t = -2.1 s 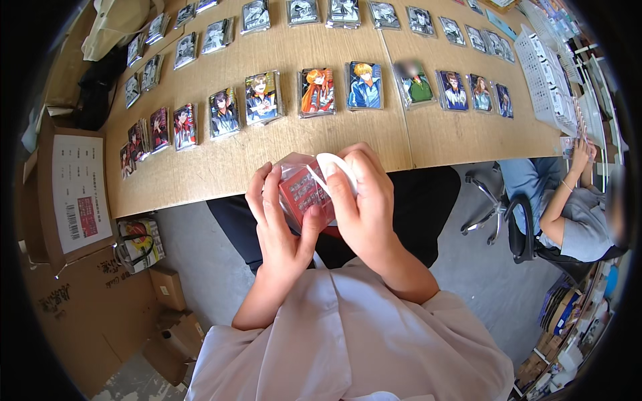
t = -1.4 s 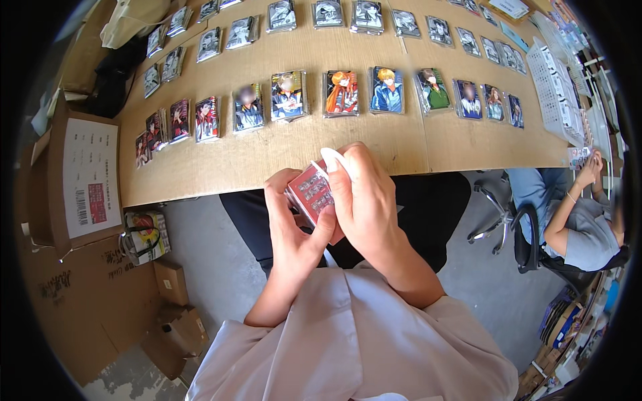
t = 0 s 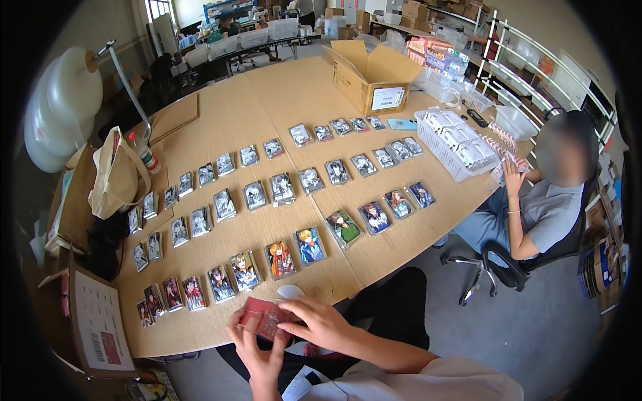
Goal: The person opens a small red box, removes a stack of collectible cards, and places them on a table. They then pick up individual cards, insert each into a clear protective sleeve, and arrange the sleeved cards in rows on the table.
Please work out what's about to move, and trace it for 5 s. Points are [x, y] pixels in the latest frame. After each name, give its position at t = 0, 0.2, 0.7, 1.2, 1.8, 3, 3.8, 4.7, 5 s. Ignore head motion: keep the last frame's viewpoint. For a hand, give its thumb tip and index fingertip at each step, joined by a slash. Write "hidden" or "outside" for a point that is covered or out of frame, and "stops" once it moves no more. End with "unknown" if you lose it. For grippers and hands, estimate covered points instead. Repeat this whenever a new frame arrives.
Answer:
small red card box: [265, 319] [269, 320] [282, 328] [282, 339] [300, 364] [299, 368] [308, 353] [310, 356] [315, 364]
clear plastic wrap: [265, 319] [269, 320] [284, 326] [284, 337] [304, 365] [299, 365] [308, 349] [310, 351] [313, 359]
left hand: [279, 331]/[258, 317] [287, 332]/[273, 316] [287, 345]/[273, 323] [283, 348]/[271, 326] [301, 384]/[298, 370] [284, 364]/[285, 322] [281, 337]/[299, 318] [310, 376]/[299, 328] [315, 379]/[307, 342]
right hand: [282, 325]/[282, 304] [291, 320]/[289, 305] [298, 322]/[298, 317] [293, 328]/[296, 324] [316, 306]/[311, 304] [316, 356]/[310, 348] [326, 340]/[312, 328] [321, 348]/[326, 342] [319, 341]/[327, 336]

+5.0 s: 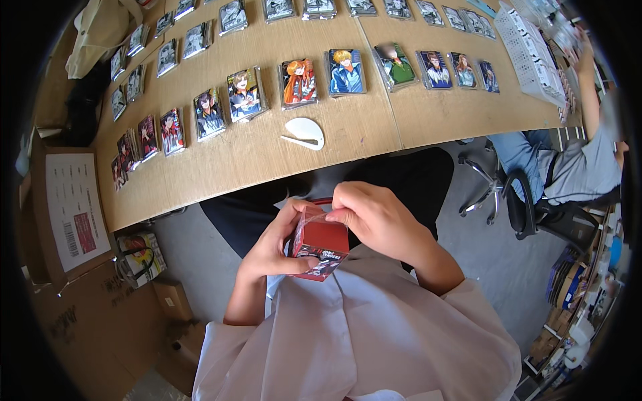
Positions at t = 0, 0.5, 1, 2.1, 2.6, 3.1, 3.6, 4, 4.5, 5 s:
small red card box: [319, 244] [316, 250] [322, 221] [307, 191] [295, 192] [305, 246] [282, 249] [299, 231] [324, 234] [287, 201]
clear plastic wrap: [319, 237] [316, 253] [325, 220] [319, 193] [324, 188] [327, 214] [314, 229] [331, 235] [354, 238] [313, 234]
left hand: [315, 267]/[315, 209] [315, 280]/[319, 219] [319, 216]/[301, 176] [291, 200]/[274, 180] [258, 201]/[233, 169] [247, 232]/[282, 191] [243, 246]/[278, 193] [287, 214]/[309, 198] [288, 219]/[330, 193] [261, 181]/[303, 163]
right hand: [333, 212]/[348, 207] [348, 198]/[338, 196] [346, 215]/[348, 190] [324, 221]/[322, 214] [355, 186]/[362, 191] [385, 137]/[391, 142] [340, 239]/[318, 193] [346, 220]/[346, 210] [360, 245]/[375, 241] [343, 243]/[361, 237]

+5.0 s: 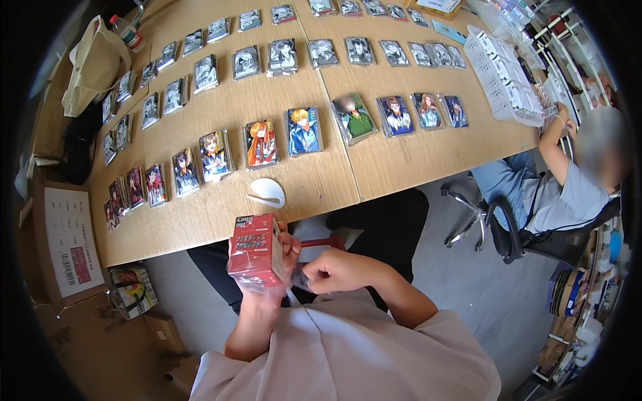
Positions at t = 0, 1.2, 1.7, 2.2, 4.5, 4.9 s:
small red card box: [257, 252] [210, 255] [230, 228] [220, 239] [222, 246] [226, 240]
left hand: [234, 234]/[270, 218] [180, 255]/[194, 233] [194, 234]/[221, 211] [207, 269]/[180, 242] [253, 263]/[208, 256] [248, 245]/[214, 233]
right hand: [310, 289]/[328, 284] [356, 153]/[354, 148] [272, 268]/[265, 232] [244, 255]/[216, 223] [238, 263]/[229, 250] [257, 258]/[246, 250]

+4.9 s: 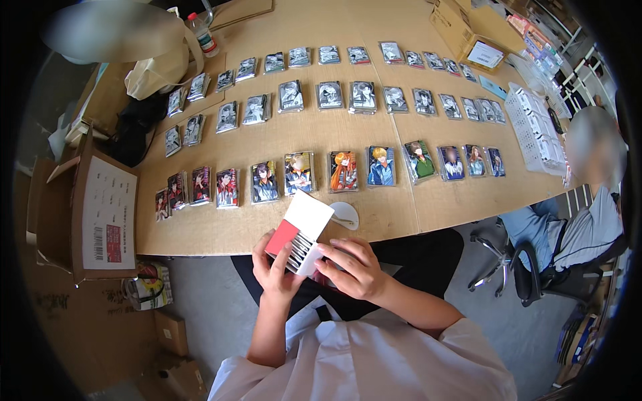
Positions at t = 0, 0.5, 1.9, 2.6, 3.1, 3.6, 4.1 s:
small red card box: [299, 251] [293, 244] [290, 247] [123, 230] [135, 230] stops
silver foil card packet: hidden hidden [280, 269] [333, 272] [336, 268] [319, 258] [300, 242]
left hand: [315, 259]/[289, 243] [311, 257]/[269, 233] [297, 259]/[252, 242] [136, 223]/[110, 241] [161, 244]/[136, 246] [319, 257]/[326, 247] [273, 238]/[290, 216]
right hand: [327, 271]/[320, 262] [325, 273]/[321, 258] [292, 264]/[286, 253] [355, 255]/[351, 249] [353, 258]/[354, 252] [351, 229]/[354, 217] [348, 223]/[356, 204]

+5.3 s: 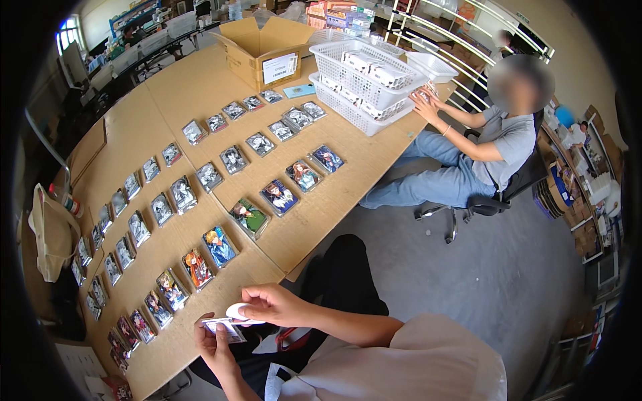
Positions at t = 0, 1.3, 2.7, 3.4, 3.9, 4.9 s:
white oval letter opener: [242, 313] [261, 301] [259, 307] [236, 309] [221, 303] [226, 303]
silver foil card packet: [224, 330] [234, 321] [251, 327] [275, 329] [237, 345] [253, 335]
left hand: [216, 325]/[210, 316] [230, 315]/[223, 300] [260, 324]/[250, 318] [281, 327]/[275, 321] [240, 347]/[234, 333] [243, 350]/[251, 353]
right hand: [240, 310]/[251, 312] [255, 297]/[267, 298] [255, 303]/[266, 305] [237, 302]/[244, 304] [227, 306]/[223, 291] [261, 310]/[255, 310]

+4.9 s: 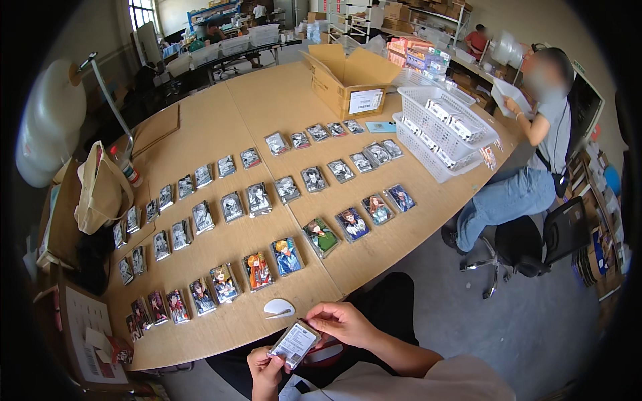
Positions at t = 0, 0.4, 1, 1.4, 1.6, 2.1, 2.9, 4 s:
silver foil card packet: [295, 344] [289, 337] [289, 337] [285, 328] [284, 326] [282, 327] [274, 317] [278, 291]
black-and-white character card: hidden hidden hidden hidden hidden hidden [295, 337] [299, 321]
left hand: [280, 355]/[285, 360] [266, 345]/[271, 340] [266, 339]/[270, 343] [258, 332]/[259, 332] [258, 330]/[255, 320] [255, 317]/[275, 304] [252, 317]/[260, 293] [274, 306]/[281, 299]
right hand: [312, 322]/[305, 321] [311, 319]/[302, 318] [304, 323]/[300, 324] [307, 309]/[304, 309] [310, 310]/[306, 311] [303, 330]/[303, 321] [310, 346]/[307, 337] [308, 322]/[309, 296]

